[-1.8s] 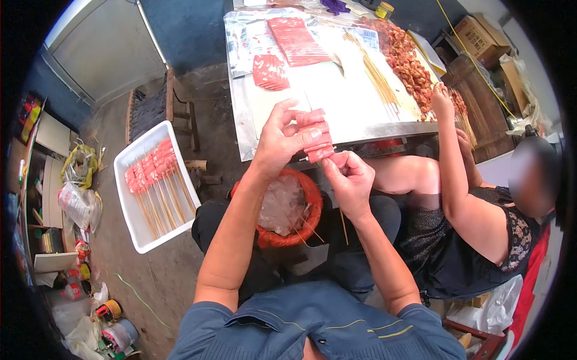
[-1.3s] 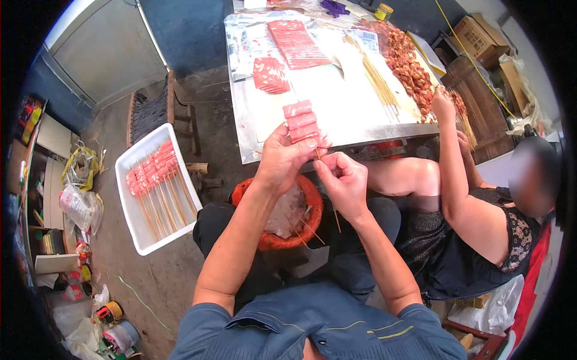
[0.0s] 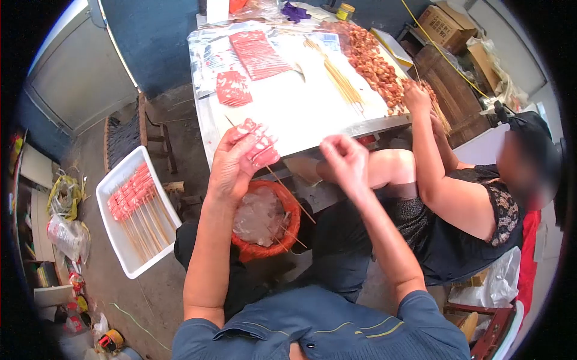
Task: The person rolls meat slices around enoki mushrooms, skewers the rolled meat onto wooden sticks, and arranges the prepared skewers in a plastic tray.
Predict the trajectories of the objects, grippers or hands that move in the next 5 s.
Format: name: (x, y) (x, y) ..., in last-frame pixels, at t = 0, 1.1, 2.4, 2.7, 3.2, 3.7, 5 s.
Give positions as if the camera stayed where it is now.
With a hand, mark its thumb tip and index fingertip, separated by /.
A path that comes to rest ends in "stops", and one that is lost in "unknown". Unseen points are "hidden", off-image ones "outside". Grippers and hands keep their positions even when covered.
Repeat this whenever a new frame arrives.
wooden skewer of meat rolls: (260, 150) (265, 149) (274, 177) (241, 155) (233, 154) (239, 152) (255, 156)
small pink meat roll: (250, 130) (254, 129) (267, 153) (230, 132) (218, 135) (222, 133) (243, 134)
bare wooden skewer: hidden hidden (296, 211) (296, 189) (289, 199) (288, 199) (293, 193)
left hand: (251, 136)/(251, 122) (258, 138)/(259, 124) (272, 167)/(279, 147) (238, 143)/(243, 126) (228, 138)/(227, 125) (233, 139)/(230, 124) (256, 150)/(251, 128)
right hand: (323, 145)/(325, 145) (352, 115)/(358, 117) (307, 229)/(302, 223) (310, 223)/(310, 220) (319, 239)/(318, 235) stops

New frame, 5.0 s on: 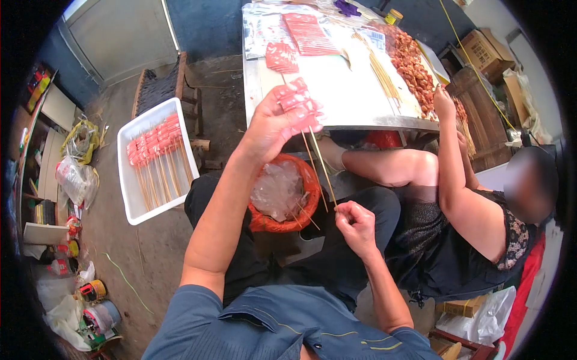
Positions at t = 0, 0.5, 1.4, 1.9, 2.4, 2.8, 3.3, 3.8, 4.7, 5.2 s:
wooden skewer of meat rolls: (300, 111) (302, 118) (319, 138) (319, 140) (310, 134) (167, 88) (144, 148) (154, 144) hidden hidden
small pink meat roll: (292, 89) (297, 96) (320, 117) (320, 118) (306, 110) hidden hidden hidden hidden hidden
left hand: (301, 107)/(300, 86) (290, 92)/(304, 93) (315, 110)/(326, 113) (316, 112)/(327, 116) (316, 113)/(317, 110) (162, 69)/(169, 67) (153, 132)/(153, 128) (163, 129)/(162, 133) (254, 54)/(252, 51) (250, 61)/(248, 57)
right hand: (338, 214)/(338, 211) (330, 211)/(330, 210) (324, 207)/(325, 205) (319, 206)/(320, 203) (322, 203)/(321, 201) (319, 211)/(315, 210) (296, 219)/(297, 218) (288, 222)/(289, 219) (309, 116)/(309, 114) (276, 60)/(283, 55)

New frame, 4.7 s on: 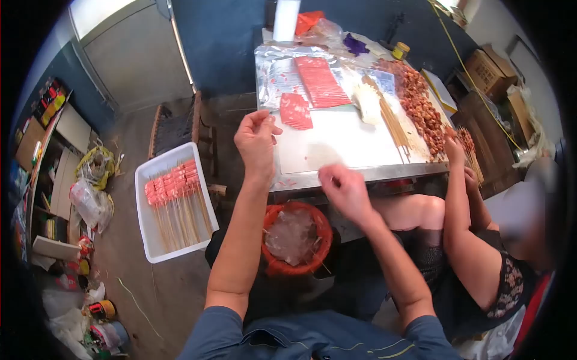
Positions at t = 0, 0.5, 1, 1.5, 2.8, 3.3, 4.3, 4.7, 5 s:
thin marbled meat slice: (296, 112) (296, 112) (293, 110) (293, 112) (306, 154) stops
small bunch of enoki mushrooms: hidden hidden hidden hidden hidden hidden (373, 98) (374, 100) (352, 105)
left hand: (270, 117)/(268, 112) (266, 123)/(264, 119) (245, 121)/(242, 117) (240, 121)/(239, 116) (263, 122)/(262, 117) (260, 121)/(260, 117) (264, 122)/(264, 117) (269, 121)/(269, 117) (307, 131)/(311, 127)
right hand: (323, 178)/(322, 176) (291, 116)/(297, 110) (295, 116)/(301, 115) (302, 110)/(304, 107) (370, 101)/(374, 104) (368, 102)/(373, 108) (370, 103)/(371, 107) (375, 99)/(374, 100) (351, 114)/(350, 113)

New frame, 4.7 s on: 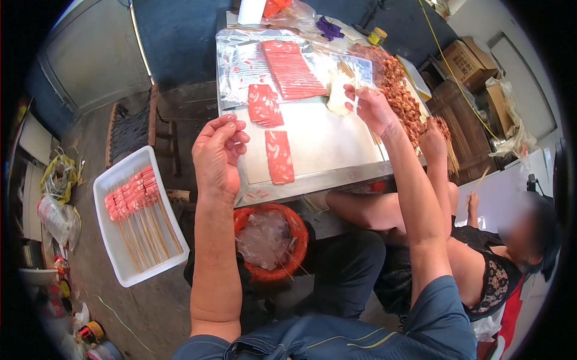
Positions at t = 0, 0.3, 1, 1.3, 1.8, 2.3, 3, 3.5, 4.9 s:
small bunch of enoki mushrooms: (356, 92) (333, 100) (242, 128) (272, 138) (336, 172) (342, 178) (350, 186) (323, 198) (330, 172)
left hand: (232, 123)/(232, 117) (280, 135)/(284, 128) (280, 135)/(284, 133) (290, 138)/(294, 145) (322, 183)/(319, 174) (337, 204)/(332, 200) (339, 189)/(339, 190) (319, 197)/(316, 198) (330, 177)/(332, 178)
right hand: (357, 91)/(356, 92) (332, 110)/(331, 110) (287, 150)/(287, 132) (303, 145)/(302, 137) (353, 172)/(351, 171) (357, 200)/(356, 198) (346, 189)/(345, 185) (333, 205)/(330, 191) (336, 174)/(332, 165)

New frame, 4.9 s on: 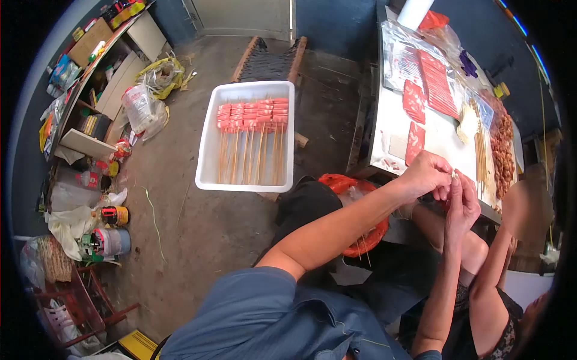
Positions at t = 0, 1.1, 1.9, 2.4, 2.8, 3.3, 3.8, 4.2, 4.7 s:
thin marbled meat slice: (415, 143) (415, 143) (415, 143) (415, 143) (415, 143) (415, 143) (415, 143) (421, 146) (422, 154)
small bunch of enoki mushrooms: (453, 176) (449, 178) (441, 182) (440, 178) (441, 183) (432, 173) (422, 151) hidden hidden
left hand: (453, 179)/(453, 181) (450, 168)/(452, 170) (443, 175)/(446, 174) (441, 178)/(445, 176) (443, 188)/(444, 185) (430, 169)/(430, 170) (418, 147)/(419, 143) (417, 154)/(414, 150) (414, 168)/(410, 163)
right hand: (456, 180)/(455, 173) (450, 187)/(454, 177) (445, 184)/(448, 180) (446, 184)/(447, 182) (442, 190)/(443, 189) (432, 175)/(434, 176) (423, 153)/(426, 155) (422, 162)/(424, 161) (417, 183)/(422, 176)

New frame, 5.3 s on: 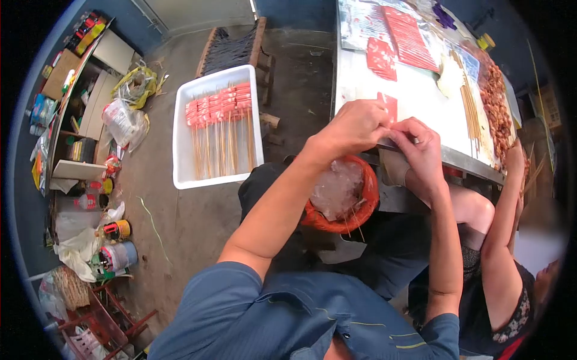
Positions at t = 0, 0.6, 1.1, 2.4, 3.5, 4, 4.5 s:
thin marbled meat slice: (388, 111) (385, 111) (392, 112) (394, 112) (399, 106) (410, 118) (417, 109)
left hand: (387, 131)/(384, 128) (386, 124)/(381, 122) (387, 124)/(383, 120) (386, 116)/(383, 112) (389, 103)/(392, 97) (404, 125)/(415, 116) (404, 109)/(410, 102)
right hand: (393, 135)/(394, 132) (393, 136)/(394, 128) (394, 133)/(394, 124) (397, 122)/(396, 115) (396, 115)/(399, 105) (414, 119)/(409, 120) (450, 119)/(448, 120)

